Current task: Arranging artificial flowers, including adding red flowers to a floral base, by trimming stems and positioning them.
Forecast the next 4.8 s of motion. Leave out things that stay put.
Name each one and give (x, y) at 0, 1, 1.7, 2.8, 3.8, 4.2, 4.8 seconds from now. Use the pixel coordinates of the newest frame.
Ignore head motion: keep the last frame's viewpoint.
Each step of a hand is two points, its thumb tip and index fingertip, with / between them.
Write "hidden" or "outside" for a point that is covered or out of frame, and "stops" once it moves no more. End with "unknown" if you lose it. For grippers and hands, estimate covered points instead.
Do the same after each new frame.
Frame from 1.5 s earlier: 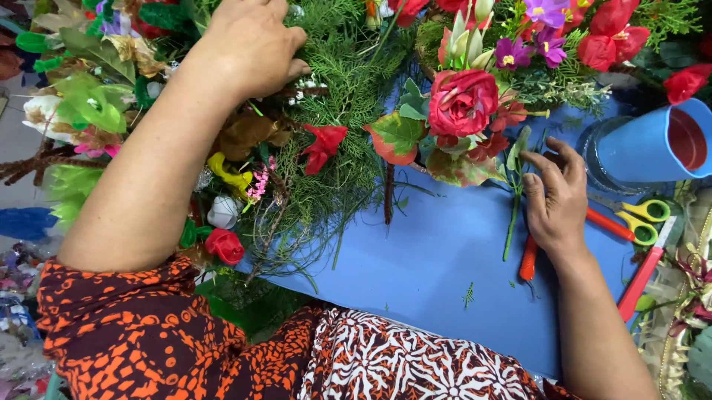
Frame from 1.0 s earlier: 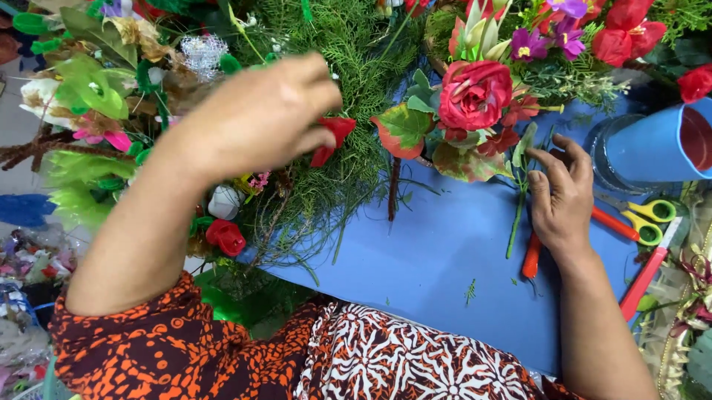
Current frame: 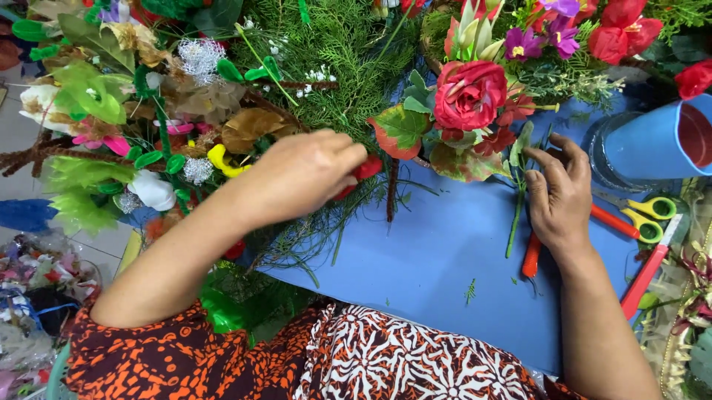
red fabric flower with brown stem: (363, 171) (384, 220) (386, 226) (433, 192) (440, 197) (451, 202) (453, 196)
left hand: (352, 172)/(350, 168) (364, 191)/(361, 202) (388, 220)/(397, 203) (424, 208)/(430, 197) (426, 210)/(425, 203) (421, 206)/(430, 202) (447, 227)/(452, 218)

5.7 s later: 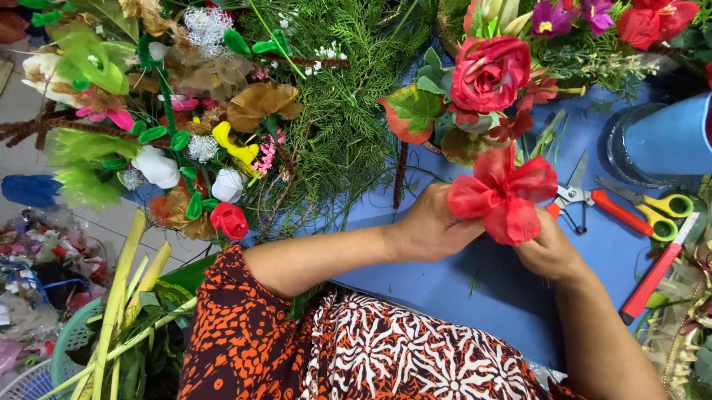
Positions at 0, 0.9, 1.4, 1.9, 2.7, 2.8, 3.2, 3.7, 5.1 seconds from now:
red fabric flower with brown stem: (503, 196) (398, 129) hidden hidden hidden hidden hidden hidden hidden
light green fabric flower: (92, 61) (92, 61) (92, 61) (92, 61) (92, 61) (92, 61) (92, 61) (28, 47) hidden
left hand: (501, 207)/(481, 219) (386, 158)/(403, 156) unknown
right hand: (510, 231)/(508, 235) (485, 219)/(472, 209) (510, 188)/(503, 178) (504, 185)/(504, 173) stops

